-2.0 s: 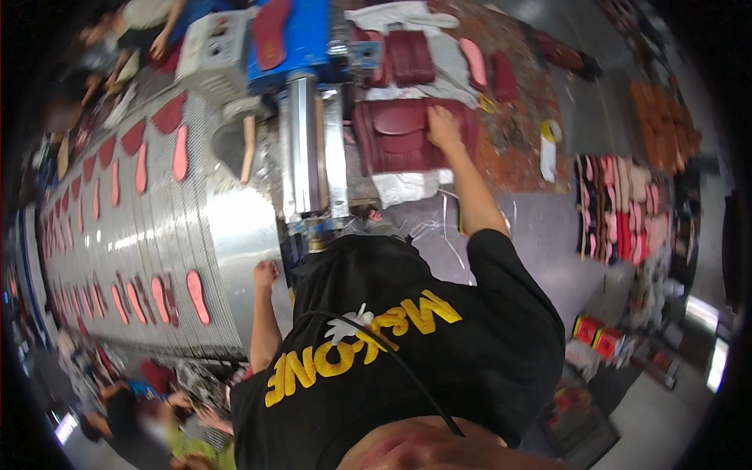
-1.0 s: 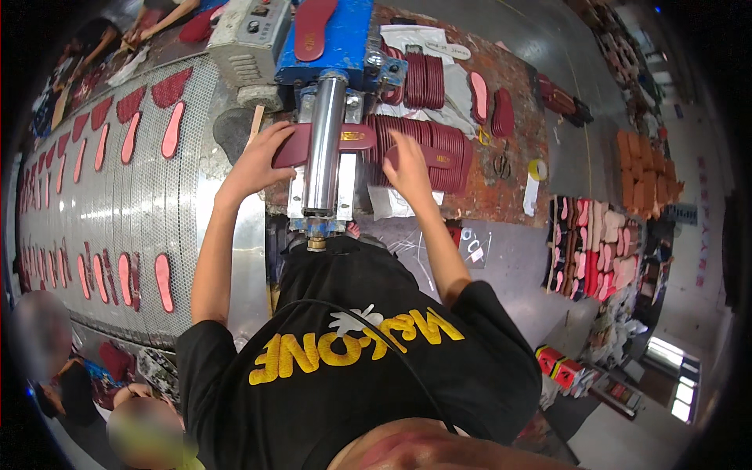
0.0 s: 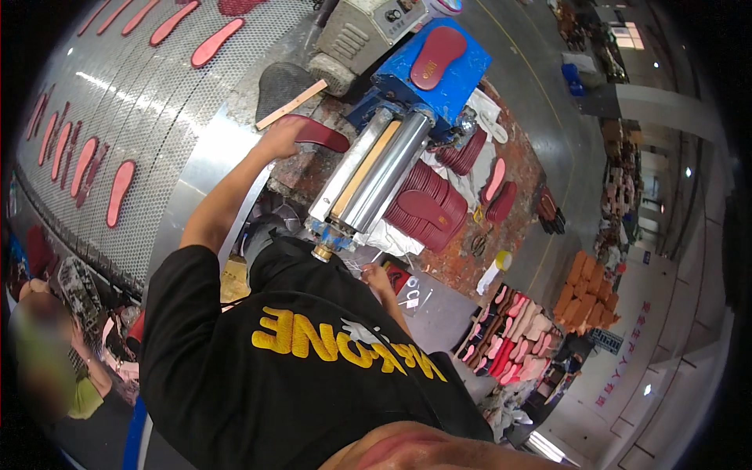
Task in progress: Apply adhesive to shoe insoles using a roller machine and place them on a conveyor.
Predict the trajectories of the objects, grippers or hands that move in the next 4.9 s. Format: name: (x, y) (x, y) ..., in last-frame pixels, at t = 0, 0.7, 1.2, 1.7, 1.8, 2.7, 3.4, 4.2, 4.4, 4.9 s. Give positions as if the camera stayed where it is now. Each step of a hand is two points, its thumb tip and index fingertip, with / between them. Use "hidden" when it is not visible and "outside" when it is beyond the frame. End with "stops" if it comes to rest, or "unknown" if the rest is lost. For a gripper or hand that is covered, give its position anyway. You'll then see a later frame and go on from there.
maroon insole with pink underside: (315, 133) (323, 125) (221, 182) (151, 202) (151, 202) (161, 200) (133, 195) stops
maroon insole with pink underside: (436, 56) (436, 56) (436, 56) (436, 56) (436, 56) (439, 52) (430, 203) (305, 118) (214, 107) (218, 69)
left hand: (296, 145)/(305, 119) (306, 142)/(316, 114) (211, 189)/(216, 171) (169, 215)/(177, 209) (172, 215)/(180, 213) (158, 204)/(149, 202) (302, 153)/(314, 124) (265, 141)/(285, 109) (199, 114)/(209, 123) (194, 86)/(205, 87)
right hand: (363, 274)/(363, 268) (352, 285)/(351, 283) (355, 262)/(353, 259) (360, 251)/(356, 249) (358, 253)/(353, 250) (420, 51)/(468, 56) (436, 225)/(449, 204) (361, 264)/(359, 258) (354, 286)/(353, 280) (343, 301)/(341, 294)

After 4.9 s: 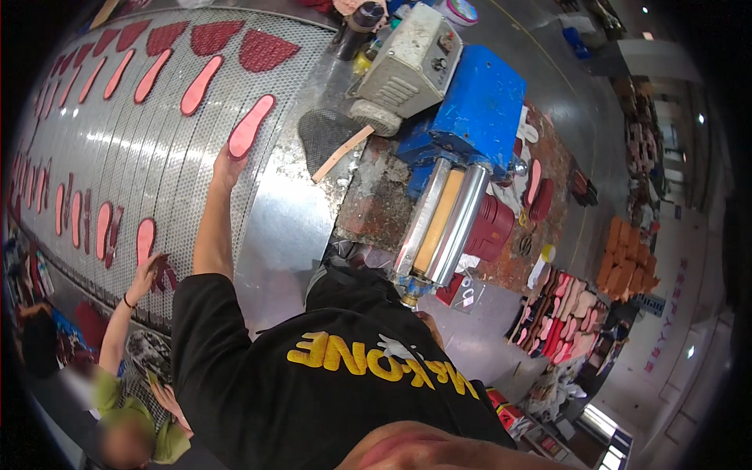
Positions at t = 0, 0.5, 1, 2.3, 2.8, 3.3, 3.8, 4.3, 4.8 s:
maroon insole with pink underside: (250, 126) (282, 109) stops
stack of maroon insoles: (506, 161) (506, 161) (505, 159) (526, 154) (515, 281) (512, 287) (496, 285) (524, 306) (550, 243)
left hand: (227, 144)/(237, 142) (268, 175)/(272, 179) (307, 266)/(309, 269) (337, 314)/(330, 309) (564, 287)/(559, 260) (564, 286)/(564, 259) (551, 284)/(544, 259) (573, 336)/(578, 300) (561, 301)/(543, 227)
right hand: (413, 319)/(410, 312) (443, 287)/(443, 290) (508, 185)/(526, 180) (534, 171)/(531, 160) (522, 306)/(501, 261) (521, 301)/(495, 270) (510, 291)/(484, 272) (537, 313)/(520, 270) (543, 300)/(569, 263)

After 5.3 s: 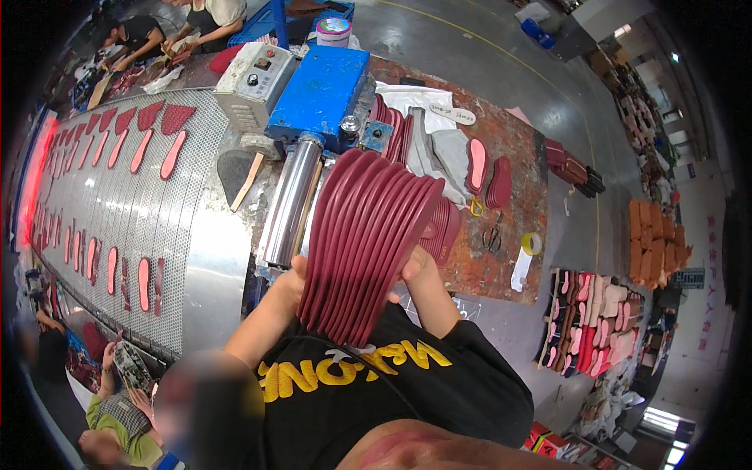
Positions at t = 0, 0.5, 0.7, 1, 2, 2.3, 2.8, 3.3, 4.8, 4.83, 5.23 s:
stack of maroon insoles: (364, 241) (322, 85) (319, 78) stops
maroon insole with pink underside: (397, 224) (397, 224) (397, 224) (397, 224) (316, 212) (266, 202) (189, 237) (197, 188) (190, 148) stops
maroon insole with pink underside: hidden hidden hidden hidden hidden (384, 222) (395, 217) (368, 298) (191, 247) (189, 252) (159, 286)
left hand: (305, 251)/(366, 259) (220, 234)/(243, 231) (204, 252)/(220, 254) (215, 253)/(217, 261) (261, 233)/(275, 189) (237, 218)/(245, 185) (170, 245)/(186, 247) (180, 196)/(187, 198) (210, 250)/(212, 232) (205, 257)/(207, 241) (177, 302)/(179, 300)
right hand: (418, 273)/(359, 235) (325, 64)/(320, 75) (315, 53)/(334, 48) (308, 69)/(333, 53) (367, 230)/(371, 206) (405, 233)/(408, 212) (407, 241)/(419, 226) (384, 318)/(394, 302) (380, 312)/(377, 310) (378, 312)/(375, 310) (361, 290)/(358, 290)

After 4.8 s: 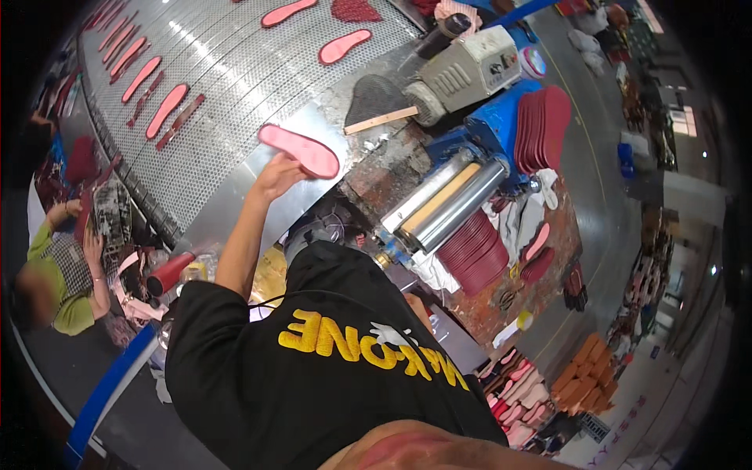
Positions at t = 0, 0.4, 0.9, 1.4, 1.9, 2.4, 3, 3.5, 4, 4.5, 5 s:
maroon insole with pink underside: (298, 150) (212, 151) stops
stack of maroon insoles: (482, 261) (482, 261) (482, 261) (484, 264) (486, 262) (486, 293) (504, 318) (425, 327) (422, 333) (478, 253) (487, 235)
left hand: (302, 163)/(309, 145) (209, 174)/(211, 172) (270, 186)/(268, 177) (286, 211)/(284, 205) (281, 185)/(277, 179) (525, 297)/(536, 254) (482, 386)/(520, 376) (426, 339)/(432, 313) (430, 345)/(433, 320) (448, 271)/(452, 259) (385, 211)/(382, 210)
right hand: (400, 302)/(398, 298) (403, 278)/(400, 276) (476, 281)/(486, 285) (475, 264)/(493, 279) (477, 261)/(498, 279) (480, 340)/(480, 288) (464, 343)/(489, 313) (467, 359)/(440, 324) (415, 354)/(431, 317) (476, 267)/(470, 260) (472, 247)/(490, 258)

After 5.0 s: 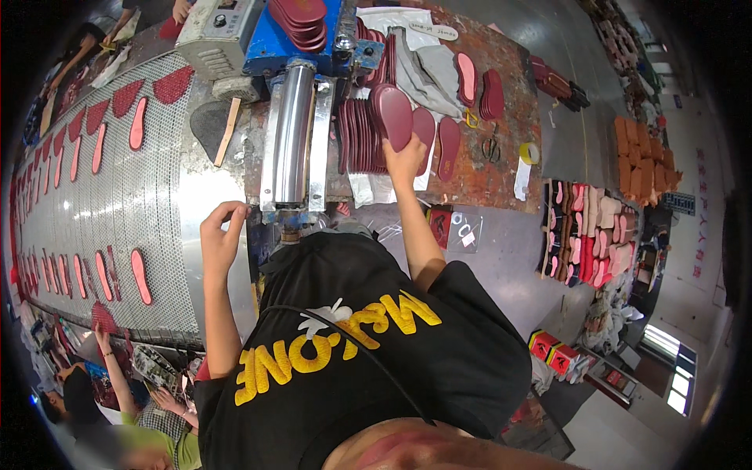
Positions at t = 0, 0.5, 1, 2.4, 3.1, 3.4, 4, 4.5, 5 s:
maroon insole with pink underside: (396, 116) (318, 144) (238, 149) (153, 282) stops
maroon insole with pink underside: hidden (296, 1) outside (383, 84) (239, 145) (185, 148) (158, 163) (144, 135) (144, 135)
maroon insole with pink underside: hidden hidden hidden outside outside outside outside outside (345, 5)
left hand: (241, 208)/(244, 208) (261, 172)/(271, 130) (231, 169)/(224, 131) (220, 231)/(219, 221) (230, 165)/(230, 126) (189, 187)/(195, 173) (151, 178)/(162, 173) (185, 177)/(193, 175) (231, 201)/(235, 197)
right hand: (387, 141)/(417, 133) (349, 152)/(345, 126) (292, 6)/outside (433, 116)/(431, 78) (360, 165)/(358, 146) (355, 166)/(351, 155) (365, 208)/(360, 197) (346, 28)/outside (418, 15)/(417, 8)

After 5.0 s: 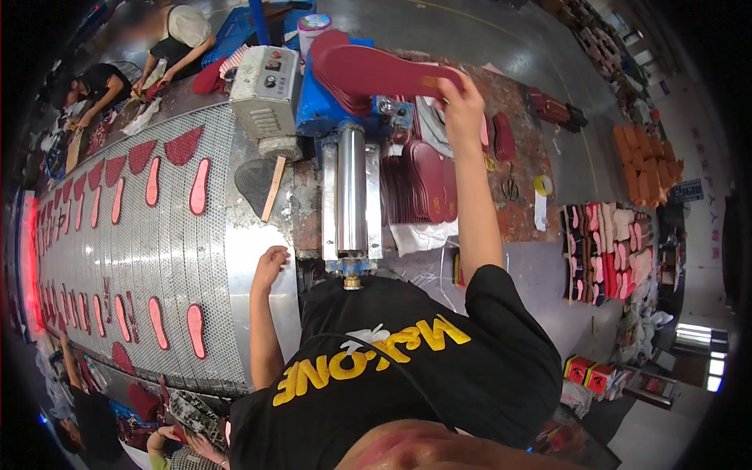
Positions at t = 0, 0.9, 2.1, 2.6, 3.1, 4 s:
maroon insole with pink underside: (388, 74) (308, 198) (231, 169) (224, 171) stops
maroon insole with pink underside: (436, 180) (436, 180) (436, 180) (437, 177) (408, 193) (267, 244)
left hand: (285, 254)/(287, 250) (286, 221)/(286, 182) (235, 182)/(227, 189) (251, 232)/(242, 227) (291, 220)/(288, 202) (276, 260)/(272, 239)
right hand: (447, 81)/(444, 73) (396, 242)/(392, 240) (418, 321)/(415, 320) (427, 205)/(448, 198) (438, 209)/(438, 180) (420, 199)/(444, 183)

